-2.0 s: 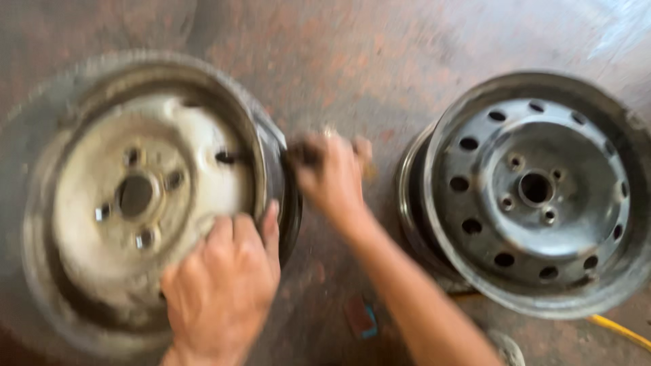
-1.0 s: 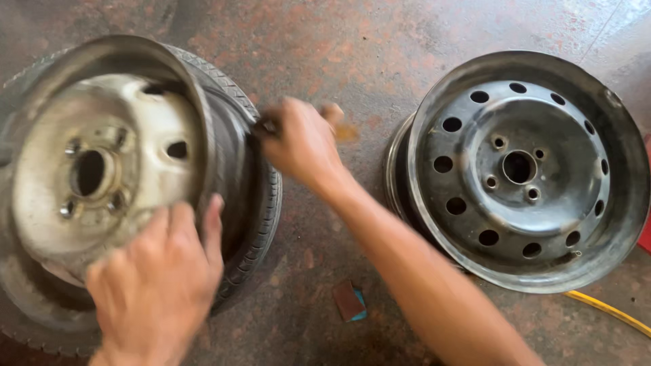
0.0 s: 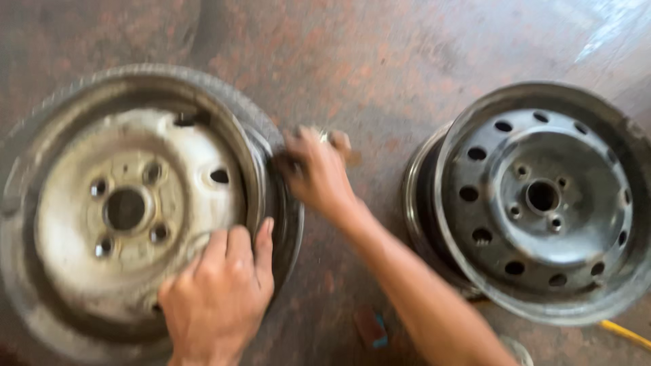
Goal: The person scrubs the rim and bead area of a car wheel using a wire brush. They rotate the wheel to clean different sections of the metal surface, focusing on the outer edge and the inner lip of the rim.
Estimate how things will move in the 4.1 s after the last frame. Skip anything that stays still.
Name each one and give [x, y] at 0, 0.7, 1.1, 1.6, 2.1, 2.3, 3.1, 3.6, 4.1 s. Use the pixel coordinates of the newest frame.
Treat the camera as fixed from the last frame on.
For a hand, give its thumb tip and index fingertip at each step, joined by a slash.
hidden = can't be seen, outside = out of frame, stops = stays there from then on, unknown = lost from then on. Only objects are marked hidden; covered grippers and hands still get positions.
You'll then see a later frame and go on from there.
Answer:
silver steel wheel rim: [130, 210] [125, 211] [148, 200] [149, 214] [148, 212] [154, 209] hidden hidden [187, 190]
black steel wheel rim: [539, 199] [539, 199] [539, 199] [539, 199] [539, 199] [539, 199] [539, 199] [539, 199] outside
small wire brush with brown handle: [315, 161] [317, 186] [335, 221] [344, 195] [346, 227] [338, 180] [415, 172] [476, 183] [538, 194]
left hand: [266, 227]/[240, 263] [254, 222]/[230, 262] [253, 260]/[215, 288] [283, 238]/[250, 270] [280, 270]/[241, 292] [236, 314]/[184, 337] unknown
right hand: [279, 166]/[282, 152] [279, 200]/[275, 191] [296, 204]/[297, 197] [303, 183]/[303, 177] [311, 218]/[310, 209] [320, 172]/[320, 163] [389, 184]/[394, 178] [403, 278]/[407, 264] [531, 207]/[526, 192]

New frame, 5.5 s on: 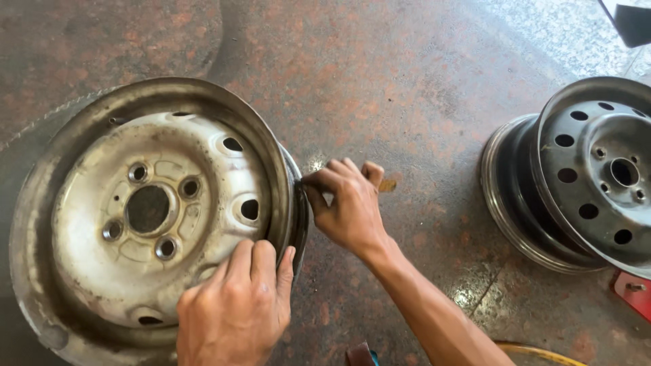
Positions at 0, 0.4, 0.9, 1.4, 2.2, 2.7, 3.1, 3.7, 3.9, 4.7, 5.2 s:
silver steel wheel rim: [151, 216] [154, 213] [164, 209] [161, 205] [156, 237] [142, 213] [152, 219] [132, 219] [147, 206] [151, 215] [142, 221]
small wire brush with brown handle: [344, 185] [344, 216] [346, 200] [354, 185] [340, 272] [319, 157] [329, 173] [327, 253] [335, 200] [347, 216] [341, 221]
left hand: [291, 249]/[263, 271] [293, 251]/[264, 273] [293, 255]/[264, 274] [291, 247]/[262, 271] [275, 271]/[245, 287] [237, 290]/[204, 305] [267, 269]/[230, 298] [273, 245]/[240, 275] [273, 251]/[240, 281] [278, 255]/[246, 289] [268, 258]/[238, 291]
right hand: [305, 180]/[303, 177] [311, 200]/[308, 196] [318, 200]/[318, 191] [312, 191]/[307, 186] [307, 258]/[306, 250] [296, 137]/[296, 127] [292, 170]/[292, 167] [292, 240]/[290, 233] [300, 185]/[304, 187] [304, 209]/[307, 206] [301, 233]/[301, 226]

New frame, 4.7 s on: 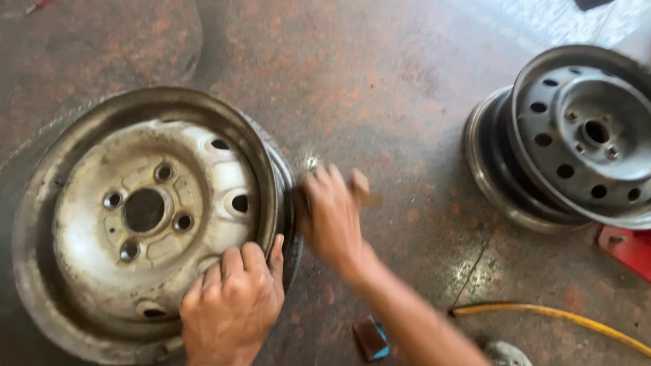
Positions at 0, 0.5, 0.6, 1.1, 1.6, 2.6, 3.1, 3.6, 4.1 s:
silver steel wheel rim: [148, 217] [140, 224] [139, 224] [148, 218] [121, 210] [145, 242] [137, 236] [136, 230] [145, 233]
small wire brush with brown handle: [336, 198] [331, 204] [329, 198] [332, 209] [285, 186] [357, 227] [302, 141] [327, 221] [324, 186]
left hand: [276, 241]/[249, 276] [266, 245]/[241, 279] [265, 244]/[241, 282] [278, 243]/[250, 276] [191, 329]/[137, 339] [268, 258]/[238, 299] [271, 259]/[237, 300] [273, 250]/[240, 290] [273, 261]/[241, 299]
right hand: [294, 198]/[297, 194] [295, 220]/[294, 214] [292, 196]/[292, 187] [296, 200]/[299, 198] [248, 167]/[255, 149] [315, 211]/[317, 207] [267, 157]/[267, 150] [291, 215]/[297, 212] [288, 183]/[294, 174]

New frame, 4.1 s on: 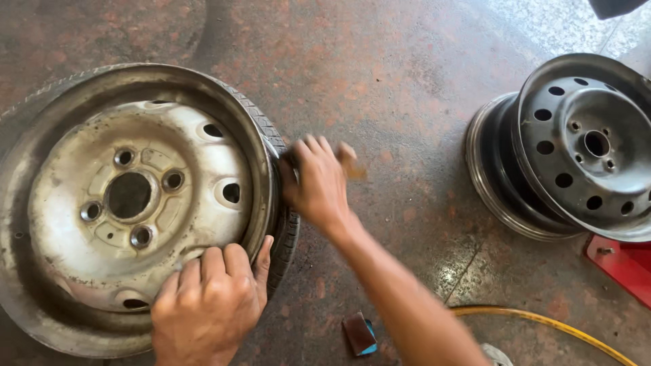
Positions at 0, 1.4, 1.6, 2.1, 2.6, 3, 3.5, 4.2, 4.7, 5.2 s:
silver steel wheel rim: [130, 201] [145, 198] [140, 195] [136, 184] [135, 195] [138, 187] [120, 209] [128, 208] [118, 204] [126, 204]
small wire brush with brown handle: [323, 170] [336, 201] [336, 171] [336, 168] [341, 178] [333, 229] [333, 188] [324, 155] [324, 218] [323, 175]
left hand: [264, 241]/[228, 278] [268, 239]/[228, 275] [266, 244]/[221, 279] [265, 243]/[224, 277] [264, 247]/[223, 286] [266, 239]/[225, 273] [227, 290]/[183, 313] [261, 247]/[219, 280] [262, 247]/[218, 279] [260, 254]/[219, 289]
right hand: [285, 163]/[293, 155] [302, 185]/[306, 178] [293, 167]/[296, 165] [297, 177]/[304, 163] [294, 177]/[295, 176] [297, 205]/[298, 207] [297, 166]/[304, 172] [280, 145]/[285, 142] [289, 207]/[292, 206] [283, 164]/[288, 164]

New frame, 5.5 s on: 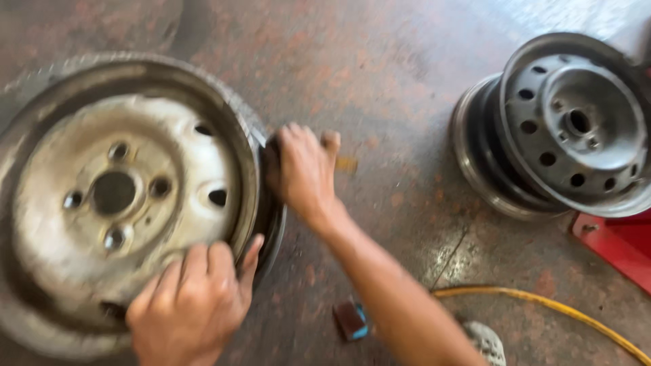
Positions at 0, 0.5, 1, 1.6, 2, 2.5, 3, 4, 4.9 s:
silver steel wheel rim: [117, 199] [121, 184] [99, 190] [114, 182] [103, 186] [116, 179] [114, 190] [157, 176] [154, 172]
small wire brush with brown handle: [312, 159] [298, 145] [280, 76] [322, 208] [317, 217] [328, 199] [324, 248] hidden [327, 145]
left hand: [253, 240]/[214, 278] [227, 280]/[180, 284] [251, 216]/[220, 238] [254, 215]/[225, 243] [246, 219]/[217, 248] [249, 217]/[219, 244] [258, 217]/[223, 241] [31, 222]/[72, 198] [256, 218]/[227, 238]
right hand: [274, 158]/[281, 152] [258, 117]/[260, 113] [232, 52]/[241, 50] [281, 190]/[284, 186] [274, 207]/[277, 206] [291, 208]/[299, 210] [308, 241]/[308, 246] [336, 142]/[312, 140] [294, 140]/[292, 133]

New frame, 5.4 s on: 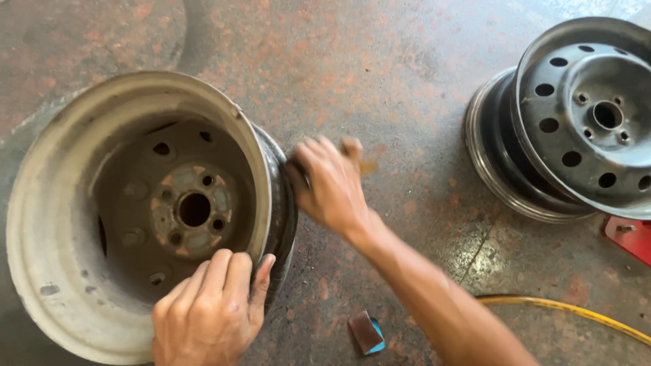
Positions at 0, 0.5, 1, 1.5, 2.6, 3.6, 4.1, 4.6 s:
silver steel wheel rim: [151, 216] [144, 217] [140, 212] [143, 213] [139, 227] [138, 233] [132, 226] [129, 234]
small wire brush with brown handle: [331, 167] [333, 156] [331, 157] [309, 124] [331, 236] [323, 160] [274, 146] [291, 182]
left hand: [270, 256]/[235, 282] [265, 258]/[233, 283] [266, 256]/[235, 279] [263, 268]/[235, 281] [271, 256]/[239, 283] [252, 261]/[215, 299] [256, 259]/[219, 300] [261, 267]/[225, 301]
right hand: [289, 167]/[292, 168] [280, 162]/[285, 159] [286, 168]/[291, 164] [279, 146]/[277, 141] [297, 226]/[301, 217] [282, 163]/[288, 158] [262, 142]/[278, 137] [280, 176]/[295, 179]

